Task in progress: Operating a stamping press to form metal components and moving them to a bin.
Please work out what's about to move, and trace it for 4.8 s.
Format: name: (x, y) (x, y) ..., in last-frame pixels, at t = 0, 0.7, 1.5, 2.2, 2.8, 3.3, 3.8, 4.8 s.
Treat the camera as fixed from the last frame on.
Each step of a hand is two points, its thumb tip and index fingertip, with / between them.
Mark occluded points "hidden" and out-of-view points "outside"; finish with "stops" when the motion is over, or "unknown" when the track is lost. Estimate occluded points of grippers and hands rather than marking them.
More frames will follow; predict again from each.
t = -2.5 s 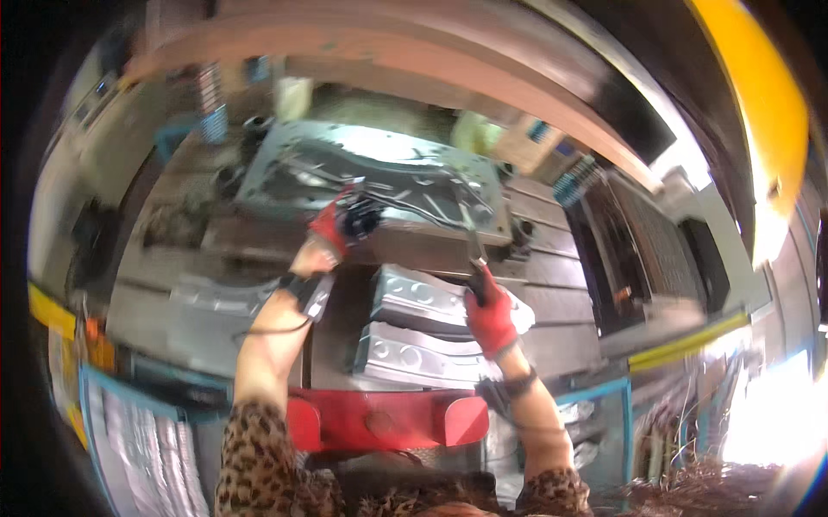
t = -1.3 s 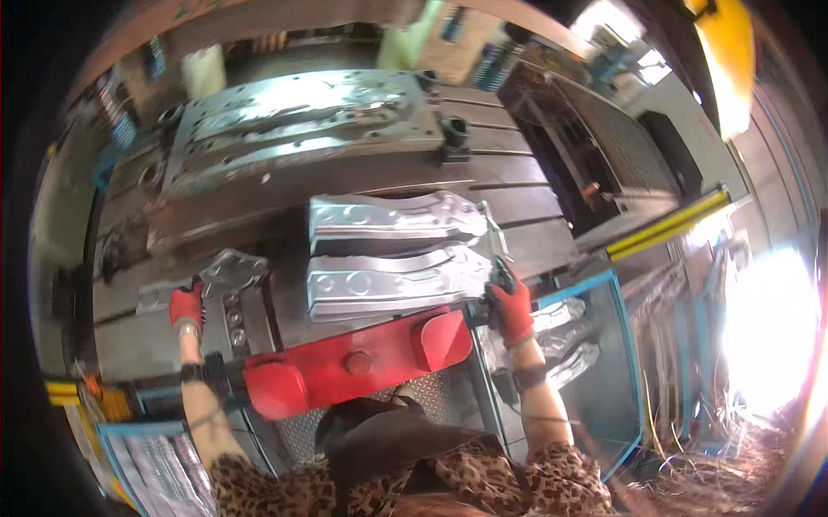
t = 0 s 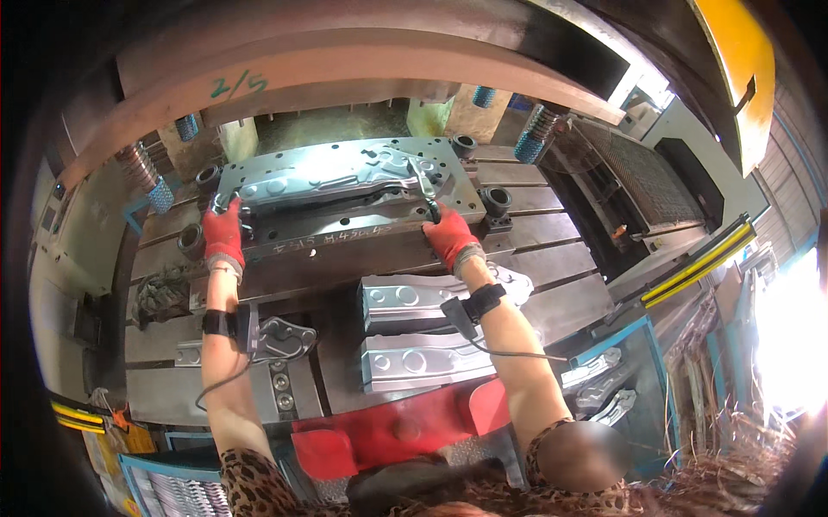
metal tongs: (426, 191) (556, 285) hidden hidden (576, 356) (447, 196) (420, 209) (472, 314)
stamped sheet metal part: (334, 178) (334, 174) (334, 174) (334, 174) (334, 174) (334, 174) (339, 180) (239, 349)
left hand: (236, 199)/(231, 197) (216, 410)/(207, 405) (303, 446)/(295, 435) (306, 455)/(301, 438) (238, 410)/(245, 409) (254, 247)/(271, 245) (291, 232)/(309, 234) (222, 362)/(229, 361)
right hand: (428, 222)/(431, 206) (542, 331)/(552, 308) (486, 393)/(490, 391) (486, 393)/(489, 390) (566, 365)/(569, 354) (442, 231)/(444, 201) (418, 241)/(425, 211) (491, 372)/(483, 337)

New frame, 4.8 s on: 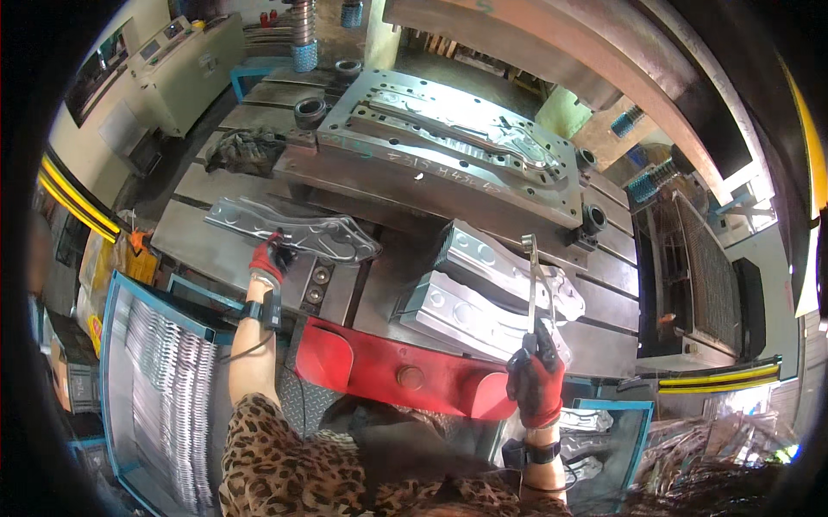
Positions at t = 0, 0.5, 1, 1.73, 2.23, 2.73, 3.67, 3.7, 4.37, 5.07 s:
metal tongs: (538, 297) (574, 338) (578, 339) (545, 176) (534, 170) (583, 391) hidden hidden hidden (534, 167)
stamped sheet metal part: (511, 270) (511, 270) (511, 267) (471, 126) stops
left hand: (274, 232)/(281, 235) (307, 230)/(290, 234) (426, 237)/(418, 239) (370, 107)/(360, 98) (344, 161)/(335, 149) (276, 335)/(270, 328) (297, 350)/(299, 338) (297, 351)/(299, 338) (268, 324)/(265, 314) (411, 162)/(416, 165)
right hand: (528, 357)/(536, 323) (555, 371)/(567, 354) (556, 379)/(572, 360) (532, 203)/(539, 190) (534, 206)/(537, 196) (558, 400)/(574, 393) (485, 387)/(489, 384) (484, 387)/(488, 383) (528, 401)/(531, 395) (528, 195)/(535, 176)

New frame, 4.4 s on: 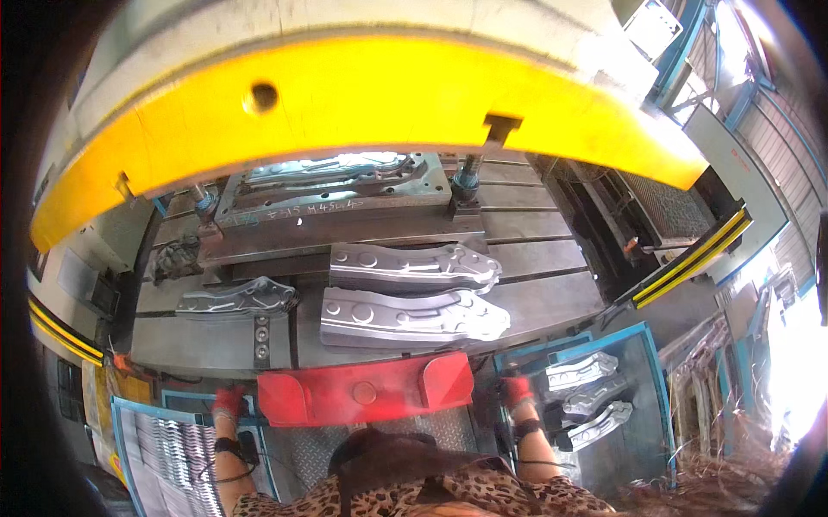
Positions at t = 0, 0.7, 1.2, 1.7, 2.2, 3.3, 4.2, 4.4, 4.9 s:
metal tongs: hidden (385, 169) (399, 161) (391, 176) (399, 231) (472, 289) (439, 232) (402, 189) (395, 179)
stamped sheet metal part: (330, 168) (330, 168) (330, 168) (331, 160) (313, 198) (241, 300) stops
stamped sheet metal part: (414, 265) (414, 265) (414, 265) (414, 265) (414, 265) (414, 265) (353, 203) (335, 169) (326, 165)
left hand: (242, 394)/(238, 388) (282, 213)/(289, 214) (308, 202)/(317, 207) (310, 220)/(315, 222) (302, 212)/(309, 208) (237, 296)/(233, 305) (258, 231)/(257, 232) (250, 198)/(251, 202) (244, 195)/(246, 195)
right hand: (499, 376)/(501, 370) (389, 194)/(392, 176) (397, 193)/(406, 175) (387, 207)/(398, 184) (415, 288)/(416, 256) (471, 328)/(478, 306) (439, 278)/(448, 251) (402, 223)/(410, 202) (397, 209)/(403, 198)

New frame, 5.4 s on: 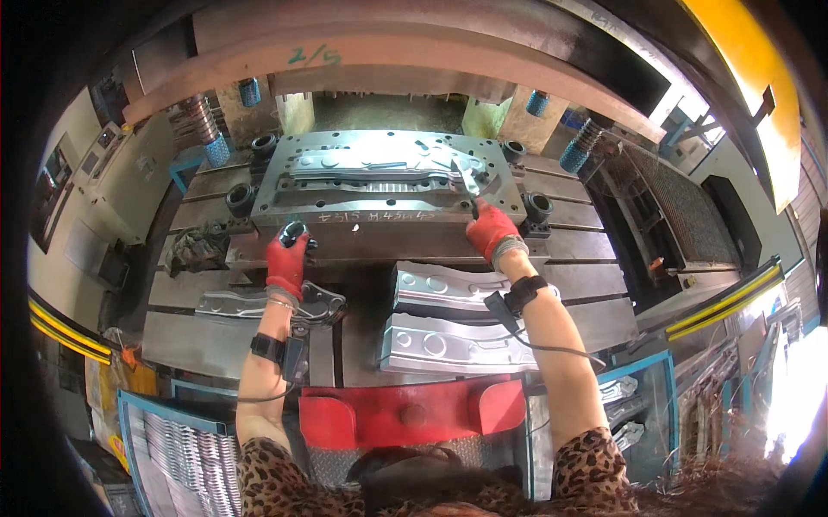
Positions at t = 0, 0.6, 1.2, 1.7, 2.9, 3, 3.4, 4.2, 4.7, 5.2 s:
metal tongs: (470, 185) (594, 379) hidden hidden (510, 192) (481, 169) (459, 184) (473, 289) (471, 294) (531, 317)
stamped sheet metal part: (382, 162) (392, 160) (392, 160) (392, 160) (392, 160) (392, 160) (385, 162) (361, 235) (266, 305) (268, 302)
left hand: (304, 233)/(302, 228) (270, 403)/(262, 401) (308, 421)/(302, 403) (296, 415)/(296, 403) (290, 270)/(292, 265) (305, 257)/(309, 249) (331, 236)/(333, 229) (345, 251)/(351, 248) (241, 308)/(249, 312) (258, 309)/(245, 316)
right hand: (475, 222)/(477, 205) (568, 403)/(582, 388) (500, 411)/(506, 405) (499, 405)/(501, 401) (506, 224)/(513, 200) (479, 201)/(485, 182) (460, 222)/(469, 199) (494, 356)/(493, 327) (488, 355)/(483, 323) (530, 374)/(535, 348)

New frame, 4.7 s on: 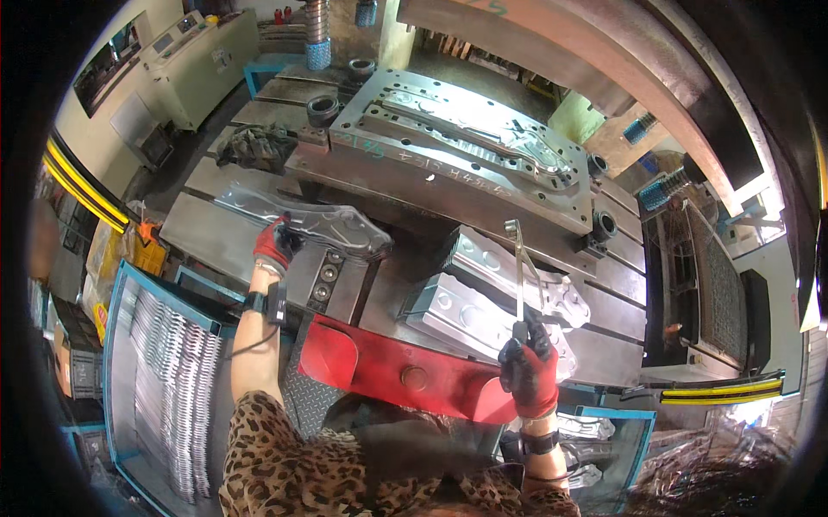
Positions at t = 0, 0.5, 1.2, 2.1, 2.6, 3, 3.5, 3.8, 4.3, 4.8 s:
metal tongs: (525, 282) (565, 325) (575, 362) (550, 350) (557, 209) (552, 183) (557, 187) (541, 189) (564, 415) hidden
stamped sheet metal part: (515, 273) (515, 273) (516, 278) (488, 263) (483, 138) (481, 130) (472, 123) (479, 129) stops
left hand: (282, 216)/(289, 222) (300, 222)/(283, 226) (431, 239)/(427, 241) (389, 206)/(395, 200) (387, 108)/(386, 111) (388, 108)/(376, 90) (318, 170)/(308, 158) (271, 216)/(265, 209) (292, 335)/(290, 337) (304, 343)/(295, 333)
right hand: (520, 345)/(525, 313) (544, 379)/(557, 356) (553, 403)/(567, 384) (534, 400)/(549, 378) (544, 248)/(555, 229) (541, 214)/(546, 203) (550, 219)/(554, 208) (543, 240)/(548, 215) (537, 422)/(551, 417) (494, 400)/(496, 397)

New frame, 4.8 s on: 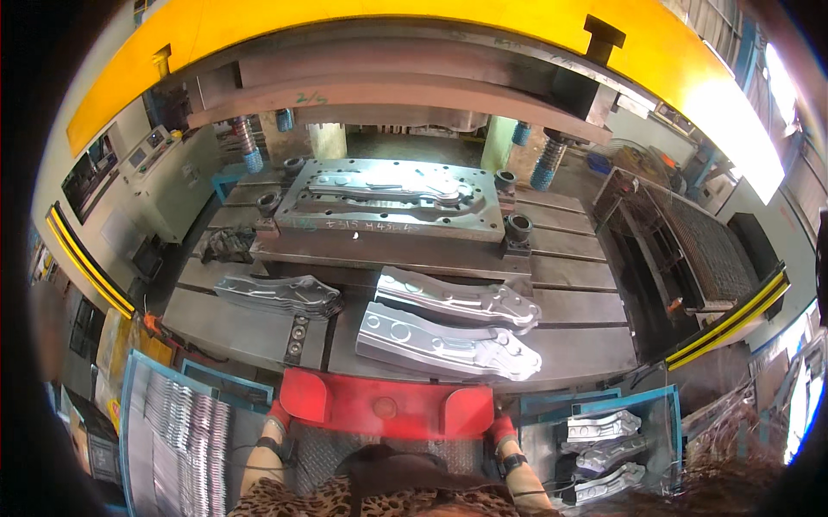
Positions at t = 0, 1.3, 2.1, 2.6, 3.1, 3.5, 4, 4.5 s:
metal tongs: hidden hidden (442, 196) (450, 206) (435, 291) (330, 299) (350, 266) (525, 347)
stamped sheet metal part: (388, 185) (388, 185) (388, 185) (392, 187) (346, 249) (280, 292) (289, 299) (283, 289)
left hand: (296, 404)/(287, 397) (286, 394)/(281, 389) (342, 232)/(347, 231) (354, 204)/(368, 210) (330, 264)/(339, 266) (257, 289)/(268, 297) (272, 296)/(278, 306) (279, 292)/(285, 304)
right hand: (479, 421)/(482, 419) (505, 422)/(507, 417) (441, 229)/(452, 212) (447, 246)/(458, 224) (441, 347)/(446, 325) (348, 323)/(345, 304) (375, 310)/(372, 304) (519, 392)/(529, 368)

